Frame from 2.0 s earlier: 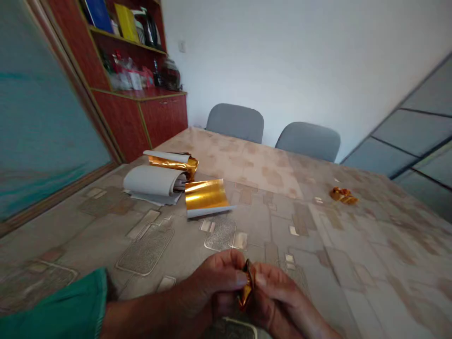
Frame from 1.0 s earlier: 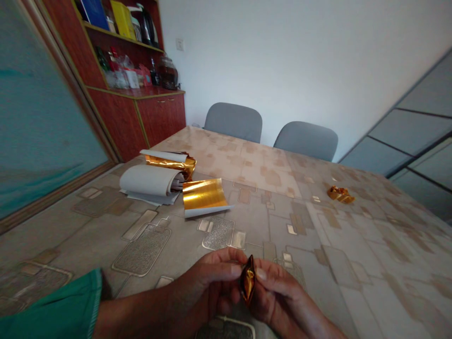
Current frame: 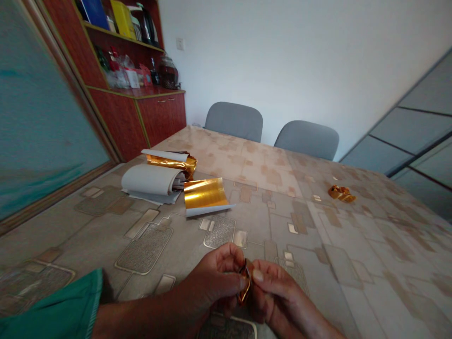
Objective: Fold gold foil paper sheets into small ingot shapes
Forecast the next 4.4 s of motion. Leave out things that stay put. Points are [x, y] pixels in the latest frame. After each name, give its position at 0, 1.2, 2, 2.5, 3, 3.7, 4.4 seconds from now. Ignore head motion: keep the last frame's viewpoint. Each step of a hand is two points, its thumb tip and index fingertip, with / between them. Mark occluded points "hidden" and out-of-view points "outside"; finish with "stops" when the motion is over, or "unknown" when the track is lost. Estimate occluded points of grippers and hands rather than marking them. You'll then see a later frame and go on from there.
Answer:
small folded gold foil ingot: [244, 282] [253, 282] [254, 279] [253, 273] [255, 275] [248, 289] [252, 282]
left hand: [253, 282]/[240, 270] [250, 270]/[249, 269] [249, 268]/[250, 264] [253, 282]/[243, 262] [247, 272]/[244, 278] [256, 282]/[247, 274] [252, 277]/[253, 272]
right hand: [254, 274]/[241, 286] [249, 283]/[245, 288] [252, 280]/[255, 286] [270, 260]/[255, 279] [265, 271]/[262, 291] [255, 278]/[257, 306] [260, 274]/[259, 294]

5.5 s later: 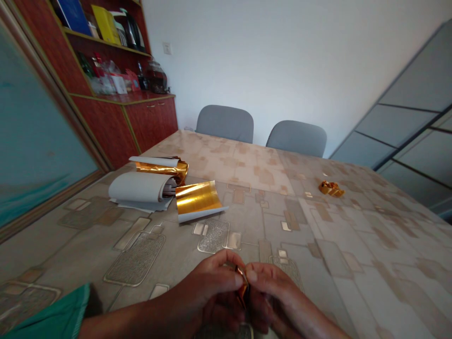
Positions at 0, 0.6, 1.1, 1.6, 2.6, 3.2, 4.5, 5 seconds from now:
small folded gold foil ingot: [243, 285] [244, 265] [245, 274] [246, 285] [240, 282] [247, 264] [374, 215] [358, 195]
left hand: [249, 278]/[244, 274] [242, 266]/[237, 259] [239, 265]/[242, 257] [247, 277]/[245, 266] [248, 280]/[244, 270] [246, 263]/[243, 253] [245, 281]/[245, 274] unknown
right hand: [248, 271]/[248, 301] [243, 278]/[246, 265] [259, 259]/[247, 274] [254, 277]/[254, 295] [248, 275]/[261, 304] [260, 250]/[248, 259] [362, 212]/[368, 211] [345, 191]/[348, 189]

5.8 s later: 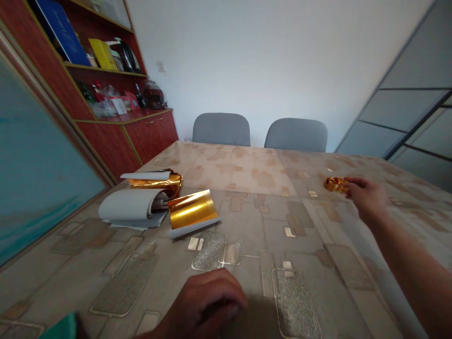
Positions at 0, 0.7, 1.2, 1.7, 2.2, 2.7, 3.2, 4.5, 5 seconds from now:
gold foil paper sheet: [193, 213] [230, 244] [251, 307] [251, 282] [243, 295] [244, 288] [248, 283] [244, 278] [244, 277]
left hand: [240, 309]/[247, 319] [201, 256]/[213, 258] [223, 294]/[238, 300] [210, 270]/[219, 248] [218, 329]/[237, 307] [218, 301]/[220, 308] [234, 318]/[254, 293] [227, 329]/[258, 300] [228, 336]/[257, 305]

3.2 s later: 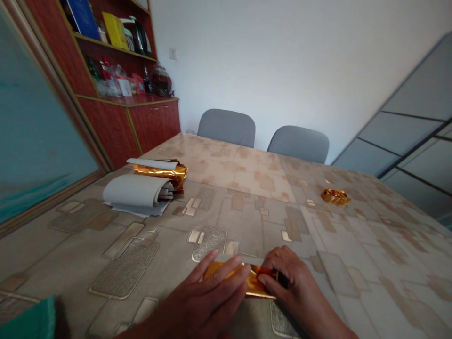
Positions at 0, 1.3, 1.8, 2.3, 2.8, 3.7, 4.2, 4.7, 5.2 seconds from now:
gold foil paper sheet: [244, 280] [240, 275] [241, 273] [243, 273] [242, 273] [242, 275] [242, 273] [244, 273] [240, 271]
left hand: [229, 311]/[250, 289] [221, 321]/[254, 296] [222, 327]/[253, 300] [217, 321]/[247, 295] outside/[250, 295] outside/[211, 294] outside/[236, 299] [196, 327]/[227, 299] [212, 294]/[227, 288]
right hand: [262, 272]/[263, 283] [266, 269]/[266, 278] [266, 268]/[265, 278] [269, 263]/[264, 257] [259, 314]/[241, 300] [280, 316]/[261, 306] [265, 300]/[252, 293] [277, 307]/[259, 305] [236, 287]/[238, 289]

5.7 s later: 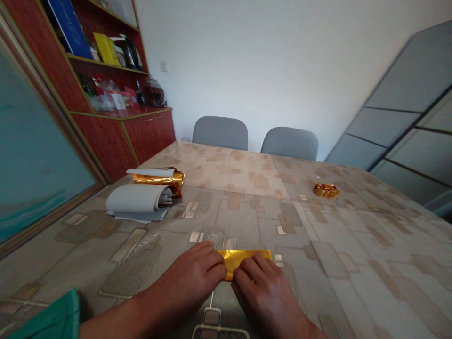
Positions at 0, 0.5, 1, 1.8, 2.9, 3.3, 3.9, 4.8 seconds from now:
gold foil paper sheet: [237, 263] [236, 276] [236, 273] [236, 273] [237, 274] [236, 276] [236, 280] [243, 275]
left hand: [222, 268]/[219, 283] [216, 281]/[216, 292] [223, 272]/[222, 271] [223, 269]/[215, 276] [223, 274]/[220, 288] [225, 304]/[237, 291] outside/[240, 293] [198, 332]/[233, 283]
right hand: [235, 276]/[238, 288] [238, 298]/[236, 298] [242, 281]/[240, 296] [242, 281]/[240, 293] [240, 280]/[234, 285] [240, 284]/[234, 285] [243, 292]/[230, 269] [245, 308]/[236, 304]

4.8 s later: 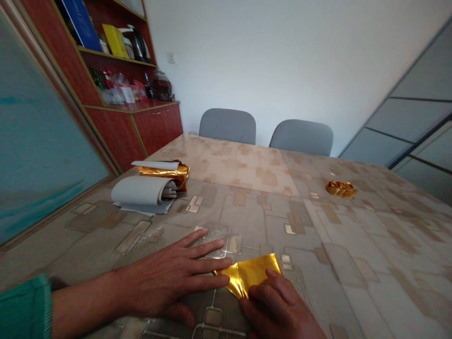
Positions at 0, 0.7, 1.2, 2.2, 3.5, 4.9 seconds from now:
gold foil paper sheet: [247, 275] [249, 274] [248, 274] [240, 302] [232, 282] [233, 277]
left hand: [198, 330]/[236, 284] [222, 293]/[236, 299] [236, 284]/[239, 285] [227, 250]/[233, 262] [209, 303]/[210, 314] [217, 282]/[208, 296]
right hand: [248, 309]/[239, 304] [252, 301]/[243, 310] [247, 282]/[247, 298] [259, 318]/[252, 316] [241, 296]/[241, 306] [244, 285]/[240, 295]

